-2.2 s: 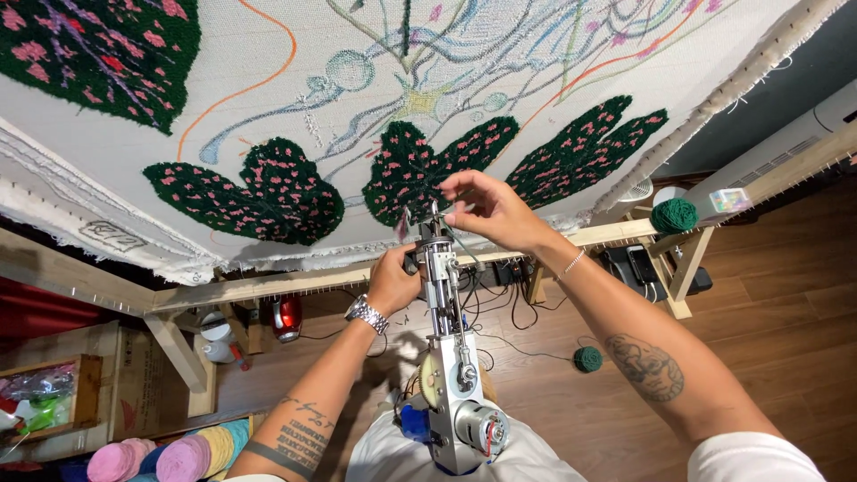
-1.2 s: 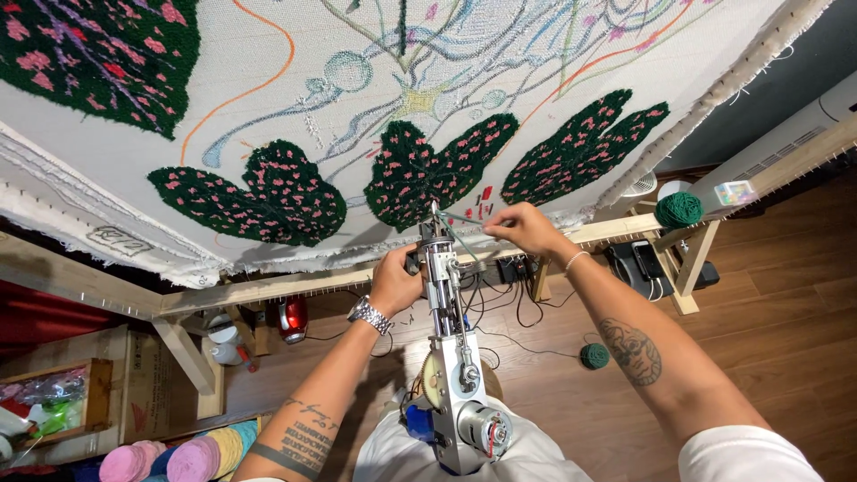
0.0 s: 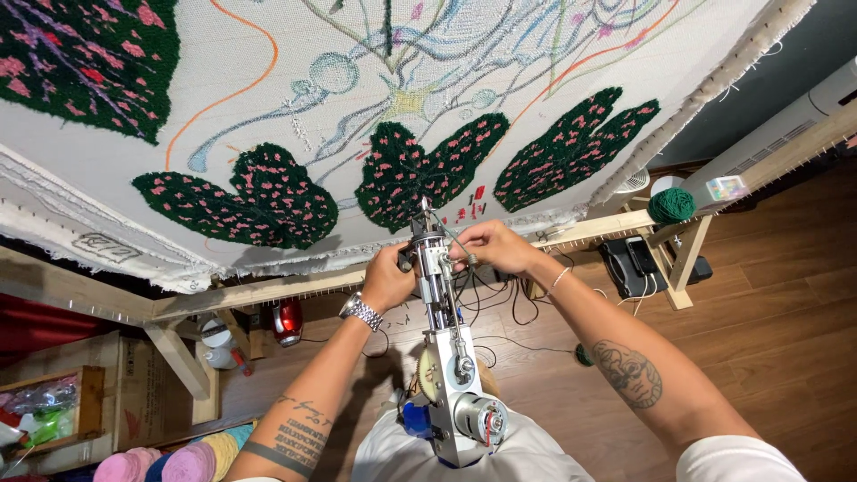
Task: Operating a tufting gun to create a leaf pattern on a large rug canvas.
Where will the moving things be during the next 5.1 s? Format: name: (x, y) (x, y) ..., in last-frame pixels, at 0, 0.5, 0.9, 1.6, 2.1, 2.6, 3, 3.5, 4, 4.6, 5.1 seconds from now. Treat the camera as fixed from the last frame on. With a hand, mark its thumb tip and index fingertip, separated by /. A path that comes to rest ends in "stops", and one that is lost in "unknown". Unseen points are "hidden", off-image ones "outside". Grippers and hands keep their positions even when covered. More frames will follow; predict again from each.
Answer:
silver and blue tufting gun: (447, 340) (431, 339) (414, 336) (408, 322) (410, 326) (412, 331) (412, 333) (411, 331) (407, 332) (407, 337) (412, 331)
dark green yarn strand: (458, 244) (444, 257) (424, 245) (414, 236) (484, 258) (512, 268) (521, 271) (530, 274) (535, 277) (542, 280) (486, 289)
left hand: (425, 261)/(425, 248) (407, 262)/(407, 251) (396, 258)/(391, 246) (385, 251)/(384, 241) (389, 252)/(386, 248) (388, 256)/(388, 248) (391, 257)/(388, 253) (387, 258)/(384, 253) (382, 259)/(383, 255) (383, 263)/(384, 258) (389, 263)/(386, 262)
right hand: (457, 254)/(451, 256) (543, 177)/(541, 176) (542, 142)/(549, 140) (432, 252)/(416, 240) (521, 270)/(520, 273) (581, 279)/(584, 281) (599, 289)/(606, 286) (632, 301)/(633, 301) (654, 308)/(660, 304) (673, 311)/(692, 311) (621, 271)/(624, 282)

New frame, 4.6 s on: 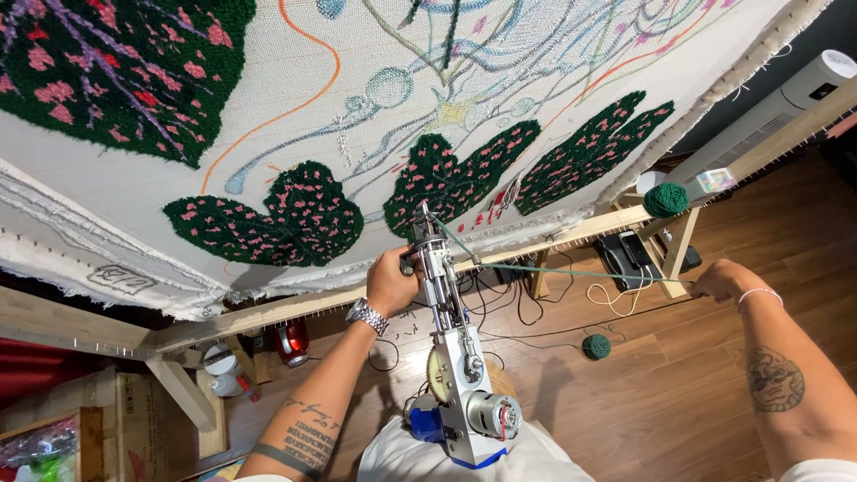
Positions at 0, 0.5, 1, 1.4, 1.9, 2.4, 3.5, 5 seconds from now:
silver and blue tufting gun: (454, 336) (456, 330) (506, 254) (539, 186) (568, 181) (666, 141) (706, 82) (615, 76)
dark green yarn strand: (556, 272) (510, 284) (444, 197) (456, 235) (476, 188) (504, 183) (533, 156) (515, 155)
left hand: (425, 264)/(424, 259) (428, 264)/(423, 263) (433, 213)/(432, 225) (450, 167)/(451, 177) (468, 162)/(467, 177) (546, 138)/(527, 110) (576, 97)/(571, 95) (538, 79)/(519, 81)
right hand: (687, 293)/(704, 292) (644, 258)/(646, 268) (565, 258)/(551, 238) (613, 212)/(563, 216) (604, 256)/(598, 234) (703, 219)/(691, 213) (756, 160)/(738, 157) (685, 182)/(705, 123)

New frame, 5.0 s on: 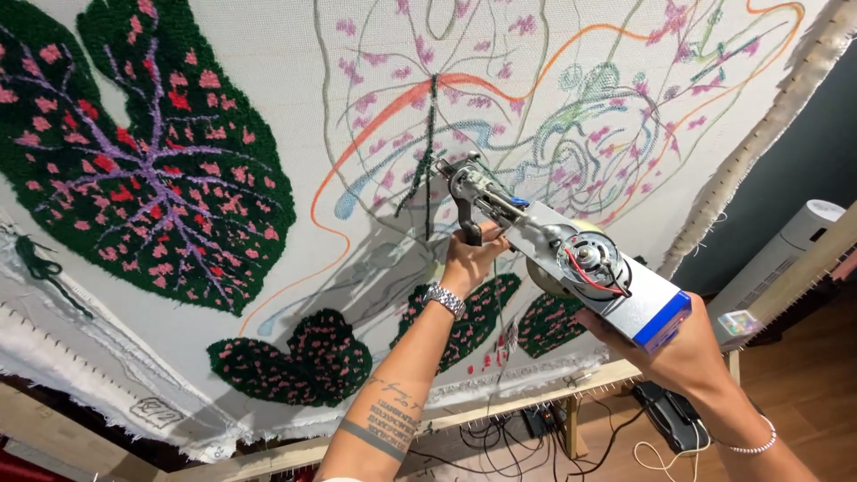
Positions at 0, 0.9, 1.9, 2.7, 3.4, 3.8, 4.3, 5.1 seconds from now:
silver and blue tufting gun: (549, 244) (553, 242) (553, 238) (648, 233) (652, 238) (639, 245) stops
dark green yarn strand: (498, 295) (498, 293) (505, 287) (530, 291) (532, 301) (522, 307) stops
left hand: (507, 240)/(495, 240) (496, 235)/(498, 221) (502, 231)/(496, 214) (530, 248)/(551, 241) (551, 259)/(558, 255) (536, 265)/(547, 259) stops
right hand: (584, 324)/(589, 284) (583, 321)/(593, 281) (584, 321)/(594, 286) (678, 305)/(695, 291) (711, 307)/(669, 290) (682, 316)/(653, 307) (675, 318)/(650, 304) (681, 318)/(641, 306)

